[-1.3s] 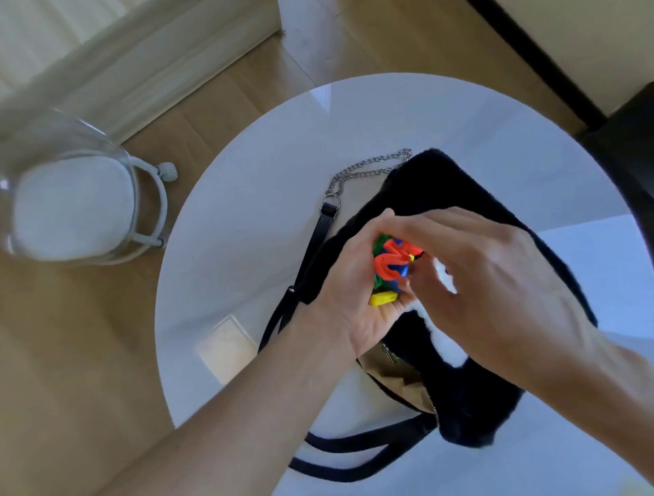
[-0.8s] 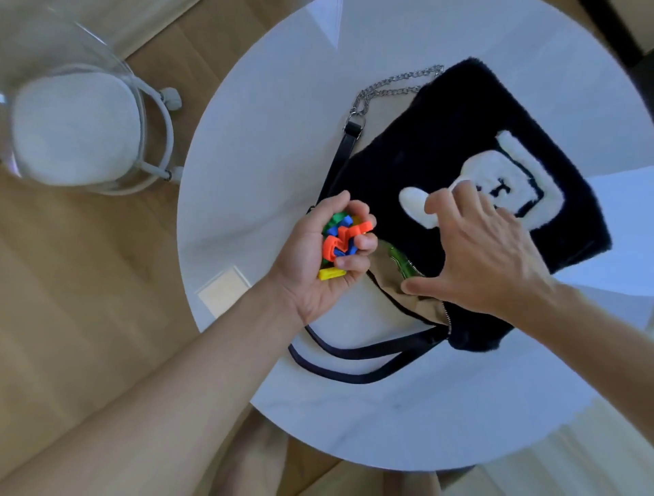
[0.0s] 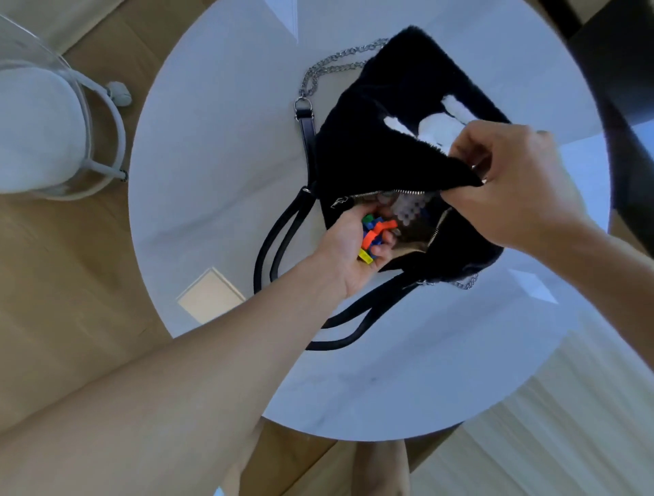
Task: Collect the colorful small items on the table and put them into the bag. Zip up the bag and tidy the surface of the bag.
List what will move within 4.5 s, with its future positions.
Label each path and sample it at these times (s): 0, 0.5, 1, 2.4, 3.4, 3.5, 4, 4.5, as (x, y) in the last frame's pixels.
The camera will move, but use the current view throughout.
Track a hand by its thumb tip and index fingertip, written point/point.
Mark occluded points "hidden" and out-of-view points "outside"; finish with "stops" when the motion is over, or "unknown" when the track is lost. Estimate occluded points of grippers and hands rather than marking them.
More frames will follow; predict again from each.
black furry bag with white cartoon figure: (411, 153) (427, 155) (435, 188) (411, 181) (409, 182) (412, 186) (411, 196) (410, 191)
bunch of small colorful plastic pieces: (374, 235) (411, 202) (376, 237) (376, 237) hidden hidden hidden hidden
left hand: (379, 209)/(387, 220) (417, 189)/(452, 190) (356, 270)/(366, 249) (286, 191)/(260, 188) (276, 158)/(262, 144) (299, 179)/(309, 147) (397, 303)/(384, 297) (385, 274)/(377, 281)
right hand: (451, 184)/(457, 172) (470, 207)/(480, 198) (443, 343)/(451, 326) (287, 200)/(287, 226) (407, 318)/(392, 337) (406, 315)/(390, 333) (413, 315)/(406, 335) (424, 301)/(414, 308)

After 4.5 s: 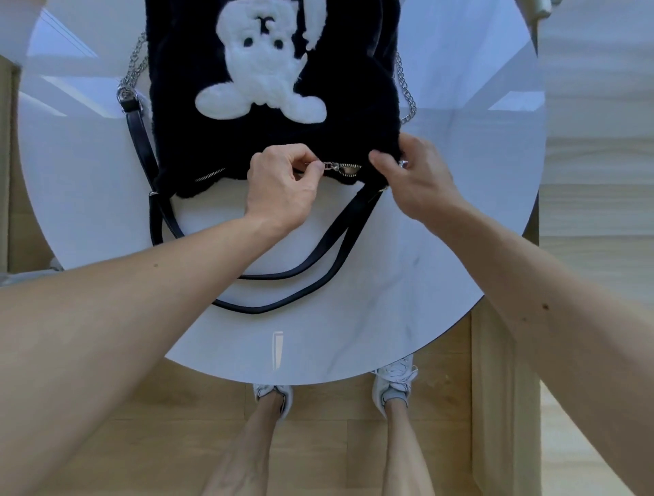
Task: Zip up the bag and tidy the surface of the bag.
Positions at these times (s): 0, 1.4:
left hand: (320, 160)/(324, 174) (254, 109)/(226, 44)
right hand: (375, 149)/(375, 165) (286, 85)/(311, 29)

